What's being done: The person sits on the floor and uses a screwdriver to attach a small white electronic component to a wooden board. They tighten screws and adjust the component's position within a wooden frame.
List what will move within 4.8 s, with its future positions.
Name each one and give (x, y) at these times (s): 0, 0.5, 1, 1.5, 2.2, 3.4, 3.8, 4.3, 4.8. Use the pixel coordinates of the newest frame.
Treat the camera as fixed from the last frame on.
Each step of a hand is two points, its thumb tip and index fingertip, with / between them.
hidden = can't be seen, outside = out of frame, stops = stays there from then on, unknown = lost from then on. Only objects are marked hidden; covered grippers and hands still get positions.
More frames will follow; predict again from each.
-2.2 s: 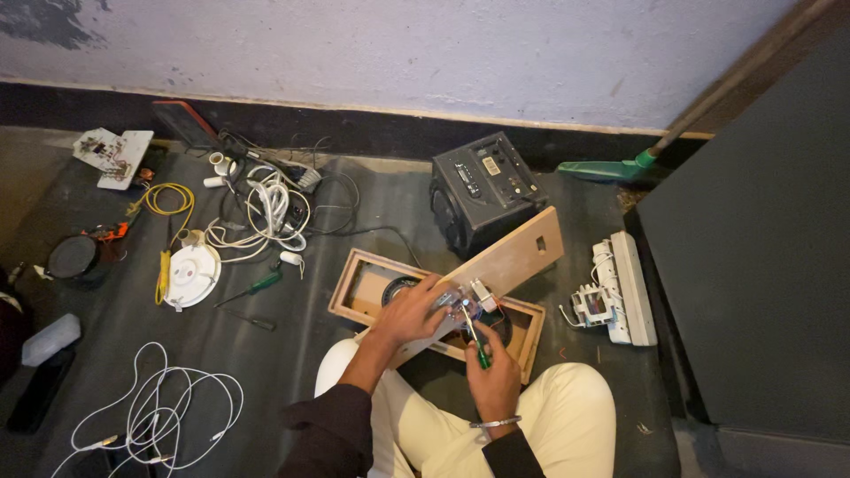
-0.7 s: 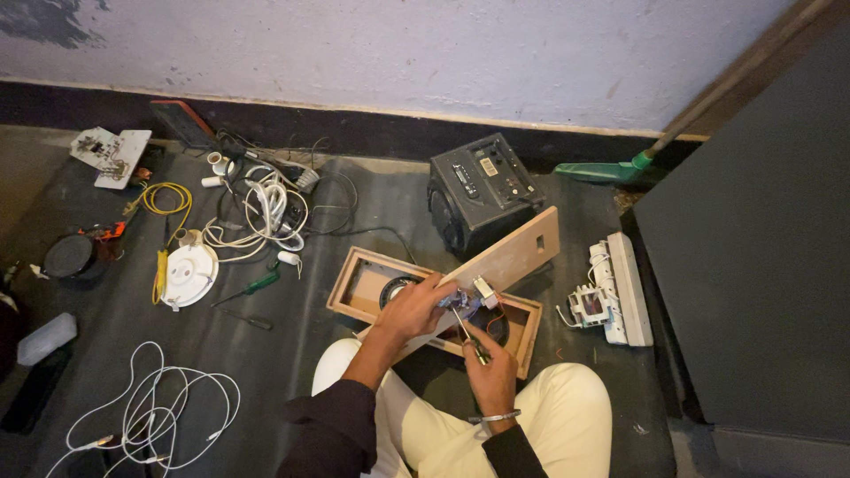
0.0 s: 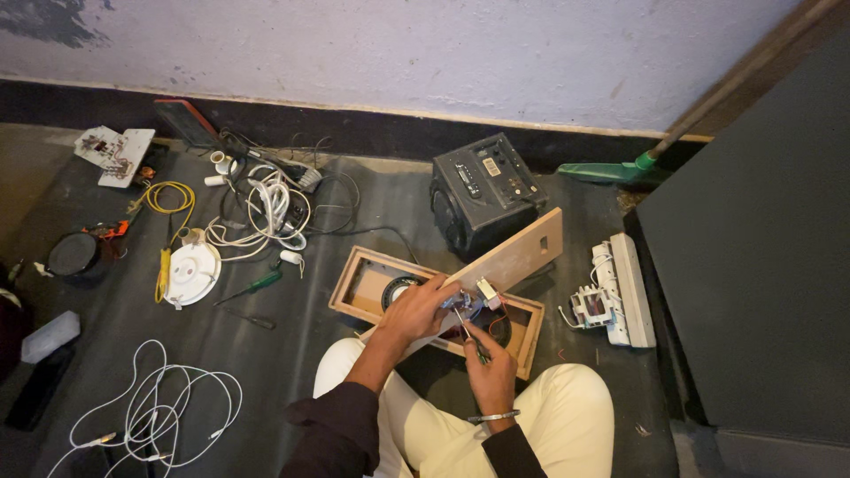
left hand: (444, 315)/(458, 289) (447, 314)/(460, 289) (448, 315)/(461, 292) (443, 318)/(457, 292) (449, 312)/(465, 289) (445, 309)/(456, 284) (452, 300)/(449, 280) (455, 300)/(446, 287) (455, 300)/(447, 275)

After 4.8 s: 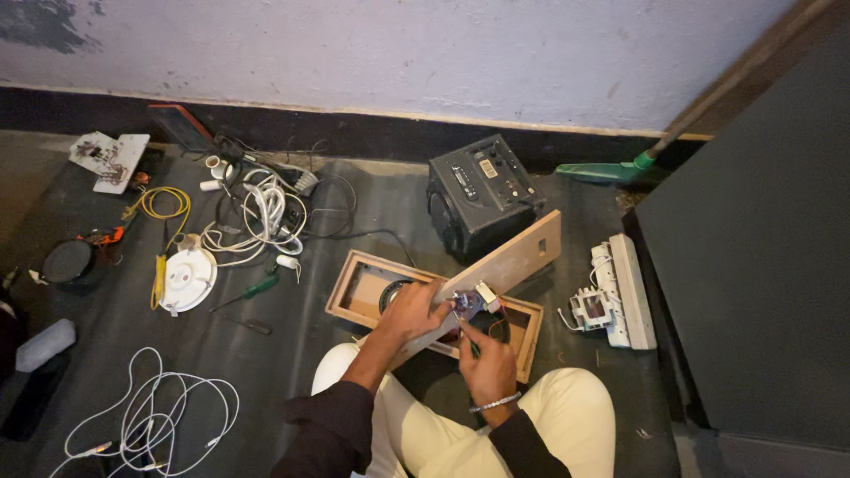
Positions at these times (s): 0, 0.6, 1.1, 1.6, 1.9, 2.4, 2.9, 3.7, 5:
right hand: (464, 338)/(465, 324) (465, 331)/(462, 313) (462, 327)/(460, 311) (468, 352)/(460, 316) (463, 343)/(462, 319) (468, 318)/(464, 314) (475, 325)/(466, 313) (467, 323)/(468, 315) (472, 337)/(475, 319)

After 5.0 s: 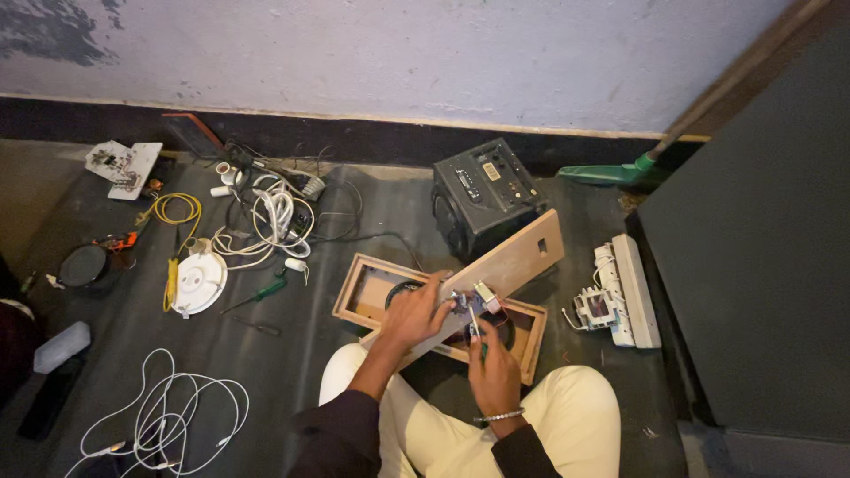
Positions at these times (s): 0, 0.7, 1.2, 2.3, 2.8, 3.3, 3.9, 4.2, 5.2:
green-handled screwdriver: (478, 332) (486, 316) (473, 317) (496, 362) (477, 361) (476, 347) stops
small circuit board: (467, 303) (467, 308) (464, 311) (486, 337) (470, 344) (458, 337) (467, 332) (463, 330) (458, 326)
left hand: (451, 305)/(442, 274) (451, 308)/(447, 273) (452, 317)/(445, 273) (437, 319)/(447, 272) (437, 319)/(445, 272) (435, 319)/(446, 274) (435, 321)/(449, 270) (435, 325)/(452, 271) (442, 321)/(450, 271)
right hand: (475, 337)/(478, 320) (459, 325)/(479, 302) (457, 316)/(472, 301) (472, 346)/(492, 351) (462, 351)/(479, 341) (464, 351)/(470, 327) (466, 341)/(476, 326) (465, 339)/(472, 322) (464, 331)/(469, 315)

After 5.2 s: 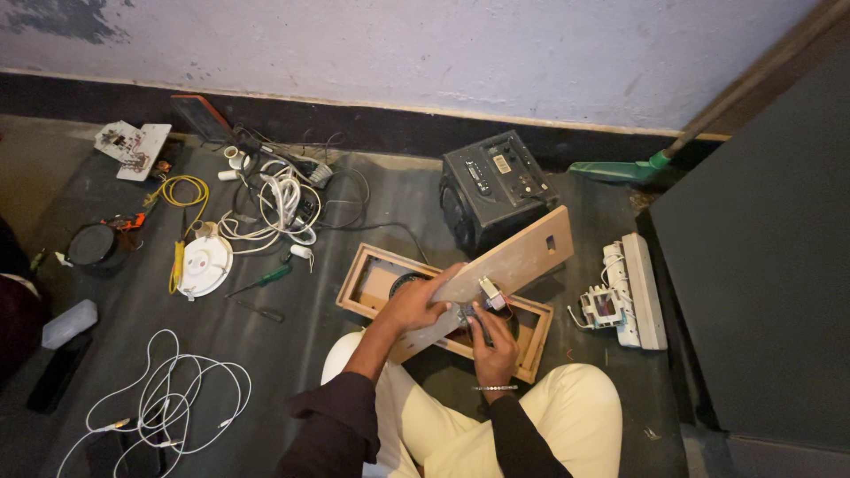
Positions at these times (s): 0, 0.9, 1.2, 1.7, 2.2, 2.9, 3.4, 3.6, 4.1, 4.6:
green-handled screwdriver: (485, 335) (503, 346) (476, 373) (450, 377) (446, 369) (463, 357) (478, 341) (481, 340) stops
right hand: (472, 320)/(477, 304) (487, 341)/(493, 333) (468, 383)/(474, 373) (463, 380)/(461, 379) (456, 365)/(456, 367) (450, 351)/(452, 344) (463, 332)/(464, 325) (464, 332)/(468, 325) stops

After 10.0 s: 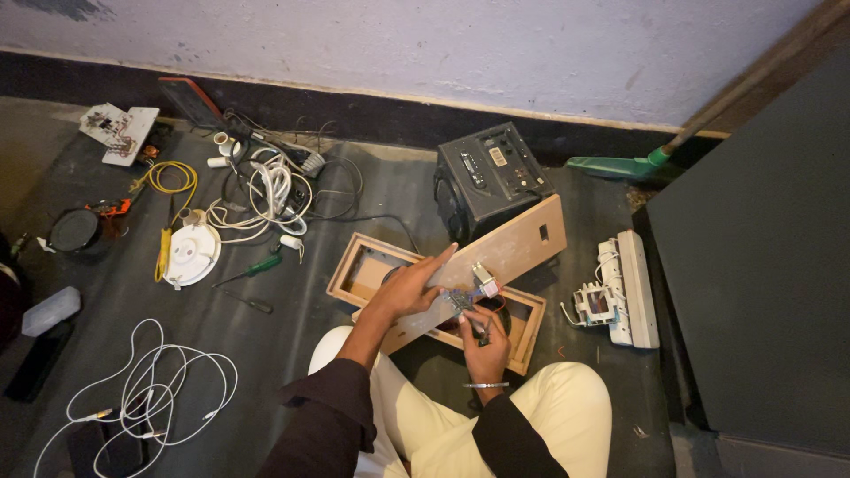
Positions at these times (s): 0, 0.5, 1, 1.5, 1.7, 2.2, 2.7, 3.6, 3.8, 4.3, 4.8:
green-handled screwdriver: (478, 332) (480, 337) (471, 334) (465, 330) (464, 333) (460, 331) (456, 331) (458, 326) (459, 324) (458, 325) (447, 335)
right hand: (463, 319)/(467, 312) (465, 321)/(473, 316) (454, 318)/(456, 314) (443, 308)/(446, 301) (445, 310)/(450, 305) (444, 306)/(447, 302) (443, 303)/(444, 299) (444, 297)/(446, 298) (444, 297)/(443, 297) (448, 292)/(441, 288) (446, 299)/(444, 298)

